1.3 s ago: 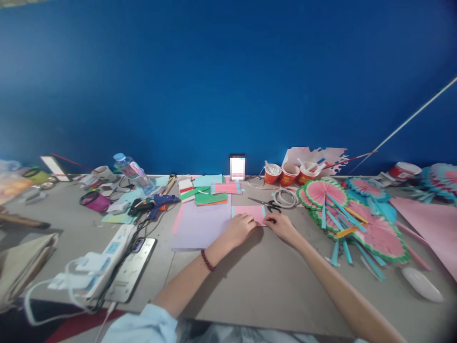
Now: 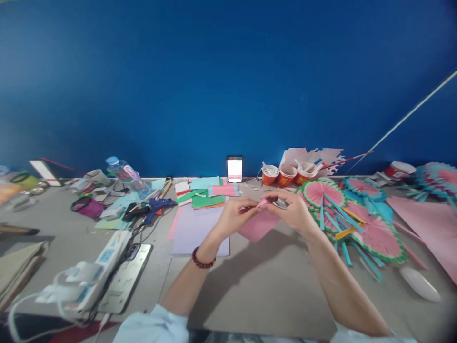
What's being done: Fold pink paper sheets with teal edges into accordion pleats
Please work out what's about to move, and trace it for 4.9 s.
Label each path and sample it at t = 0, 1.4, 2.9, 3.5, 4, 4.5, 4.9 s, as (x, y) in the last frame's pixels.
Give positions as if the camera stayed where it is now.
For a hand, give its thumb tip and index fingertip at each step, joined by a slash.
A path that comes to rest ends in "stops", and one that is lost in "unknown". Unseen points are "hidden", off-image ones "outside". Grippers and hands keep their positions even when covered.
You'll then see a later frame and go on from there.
pink paper sheet with teal edges: (256, 221) (246, 216) (247, 219) (246, 216) (248, 215) (249, 217) (250, 221)
left hand: (263, 208)/(265, 210) (254, 204)/(258, 206) (252, 206)/(254, 209) (254, 209)/(256, 210) (248, 208)/(251, 209) (247, 207)/(252, 211) (253, 210)/(252, 218)
right hand: (261, 204)/(262, 200) (259, 202)/(259, 202) (264, 201)/(262, 201) (256, 206)/(253, 202) (258, 204)/(258, 205) (259, 202)/(258, 205) (257, 207)/(254, 209)

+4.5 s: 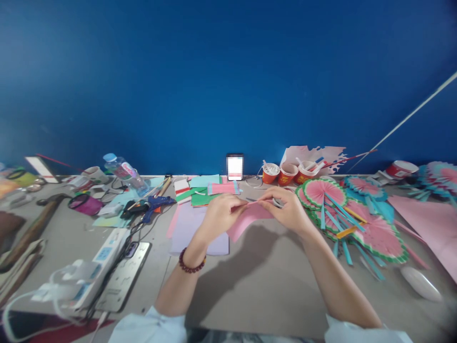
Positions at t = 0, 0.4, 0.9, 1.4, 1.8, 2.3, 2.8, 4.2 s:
pink paper sheet with teal edges: (249, 215) (250, 220) (253, 218) (253, 215) (254, 217) (253, 215) (254, 213) (258, 224)
left hand: (248, 205)/(252, 209) (253, 208)/(252, 217) (250, 206)/(253, 208) (248, 205)/(252, 207) (254, 210)/(254, 208) (251, 207)/(248, 208) (249, 204)/(248, 208) (247, 204)/(248, 200)

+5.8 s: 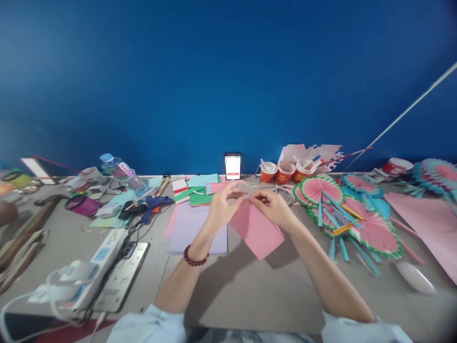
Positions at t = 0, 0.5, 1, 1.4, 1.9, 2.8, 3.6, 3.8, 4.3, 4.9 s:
pink paper sheet with teal edges: (256, 227) (250, 198) (252, 193) (254, 194) (248, 211) (246, 217) (246, 215) (247, 214) (246, 213) (253, 226)
left hand: (246, 197)/(243, 182) (268, 221)/(262, 205) (240, 203)/(251, 193) (244, 204)/(254, 197) (236, 218)/(239, 221) (229, 227)/(240, 227) (251, 228)/(253, 225) (255, 226)/(256, 226) (254, 223)/(255, 224) (254, 209)/(262, 210)
right hand: (253, 199)/(252, 203) (256, 191)/(259, 192) (263, 194)/(259, 176) (263, 196)/(259, 198) (263, 215)/(258, 218) (264, 222)/(260, 225) (263, 220)/(261, 223) (263, 221)/(261, 224) (264, 224)/(260, 221) (260, 206)/(257, 201)

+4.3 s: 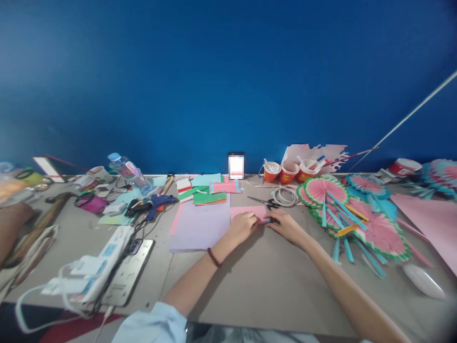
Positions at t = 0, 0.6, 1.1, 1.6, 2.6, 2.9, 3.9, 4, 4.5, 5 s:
pink paper sheet with teal edges: (250, 212) (258, 224) (256, 225) (256, 224) (255, 226) (253, 223) (249, 221) (249, 221) (249, 221) (245, 223)
left hand: (258, 222)/(259, 223) (259, 208)/(266, 208) (256, 203)/(263, 204) (255, 203)/(263, 204) (255, 204)/(261, 207) (256, 205)/(260, 210) (254, 209)/(257, 207) (253, 209)/(257, 207) (252, 208)/(255, 210) (250, 206)/(254, 209)
right hand: (268, 223)/(264, 220) (265, 205)/(262, 200) (258, 200)/(257, 191) (259, 200)/(259, 198) stops

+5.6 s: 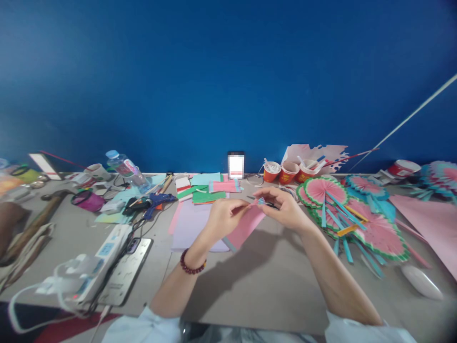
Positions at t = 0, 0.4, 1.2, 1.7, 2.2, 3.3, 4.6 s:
pink paper sheet with teal edges: (245, 224) (247, 219) (247, 222) (251, 215) (251, 217) (253, 213) (255, 213)
right hand: (259, 206)/(253, 196) (255, 204)/(255, 204) (256, 204)/(256, 205) (258, 202)/(257, 205) (261, 203)/(260, 205) (259, 204)/(257, 207) (259, 205)/(257, 209)

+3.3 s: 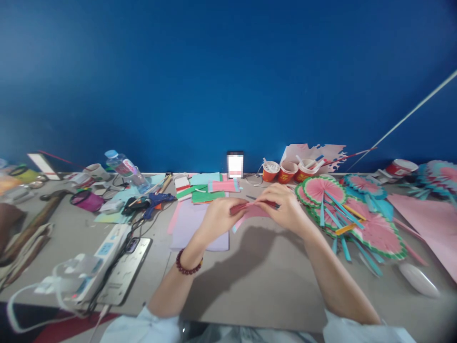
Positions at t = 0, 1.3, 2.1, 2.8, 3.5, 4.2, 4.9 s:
pink paper sheet with teal edges: (251, 212) (253, 211) (252, 212) (254, 213) (252, 215) (243, 208) (244, 208)
left hand: (249, 207)/(250, 210) (247, 208)/(246, 210) (246, 206)/(245, 208) (249, 208)/(251, 205) (244, 203)/(241, 207) (229, 192)/(225, 193) (230, 194)/(230, 190)
right hand: (257, 202)/(255, 205) (257, 203)/(255, 207) (259, 203)/(258, 207) (256, 202)/(255, 208) (255, 204)/(254, 207) (265, 199)/(261, 197) (264, 200)/(260, 199)

